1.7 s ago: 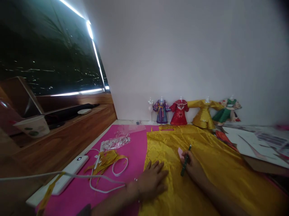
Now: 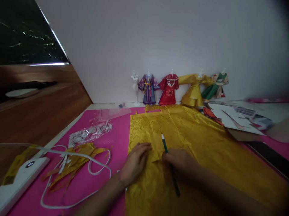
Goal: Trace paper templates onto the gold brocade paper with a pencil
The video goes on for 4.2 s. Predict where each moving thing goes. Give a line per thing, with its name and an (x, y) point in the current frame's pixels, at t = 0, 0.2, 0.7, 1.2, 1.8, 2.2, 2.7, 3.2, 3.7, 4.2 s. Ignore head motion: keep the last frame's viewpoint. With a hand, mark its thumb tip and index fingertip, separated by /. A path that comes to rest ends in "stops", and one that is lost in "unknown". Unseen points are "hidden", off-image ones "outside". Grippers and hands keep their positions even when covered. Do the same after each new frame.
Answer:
dark green pencil: (171, 164) (169, 172) (181, 155) stops
small white paper template: (157, 161) (155, 165) (163, 172) (156, 171) (157, 171) (157, 171) (158, 171) (161, 168) (162, 165) (161, 163)
left hand: (147, 152)/(153, 150) (147, 152)/(152, 152) (165, 185)/(170, 188) (149, 158)/(154, 158) (153, 172)/(158, 171) (157, 172)/(162, 171) (161, 176)/(164, 169) (156, 180)/(164, 172) (160, 191)/(166, 172) (158, 188)/(164, 170)
right hand: (165, 160)/(164, 165) (164, 170)/(163, 173) (176, 155)/(172, 150) (175, 158)/(173, 151) (177, 155)/(176, 152) (177, 155)/(177, 153) (177, 156)/(177, 154) (178, 156)/(176, 152) (178, 156)/(176, 152) (174, 156)/(172, 147)

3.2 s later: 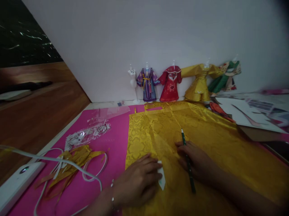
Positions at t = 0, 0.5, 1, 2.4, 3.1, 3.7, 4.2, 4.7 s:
dark green pencil: (188, 161) (188, 160) (186, 159) (187, 159) (188, 155) (202, 146) (177, 141) (183, 137)
small white paper template: (161, 175) (163, 171) stops
left hand: (156, 188)/(166, 179) (161, 201)/(167, 178) (159, 198)/(165, 176) (161, 207)/(165, 177) (161, 208)/(165, 177) (162, 208)/(166, 176) (166, 213)/(167, 178) (166, 211)/(168, 176)
right hand: (182, 159)/(179, 156) (182, 159)/(179, 155) (177, 159)/(175, 149) (179, 158)/(176, 149) (180, 157)/(179, 147) (191, 141)/(189, 139) (160, 144)/(163, 147) (168, 139)/(170, 148)

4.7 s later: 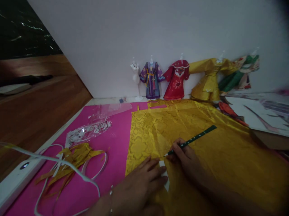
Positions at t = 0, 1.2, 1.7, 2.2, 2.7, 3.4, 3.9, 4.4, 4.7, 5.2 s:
dark green pencil: (190, 141) (191, 142) (192, 141) (192, 139) (191, 141) (190, 143) (191, 148) (185, 144) (183, 144) (183, 144)
left hand: outside/(171, 182) outside/(169, 182) outside/(172, 186) stops
right hand: (173, 142)/(174, 152) (170, 145)/(173, 153) (171, 143)/(175, 151) (174, 140)/(176, 147) (170, 144)/(174, 152) (170, 153)/(172, 153) (169, 156)/(171, 159) (167, 155)/(169, 158) stops

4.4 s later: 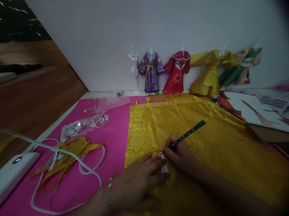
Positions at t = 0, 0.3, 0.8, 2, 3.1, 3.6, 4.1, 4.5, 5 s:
dark green pencil: (184, 137) (182, 137) (181, 137) (182, 135) (181, 135) (181, 135) (181, 134) (181, 135) (192, 158)

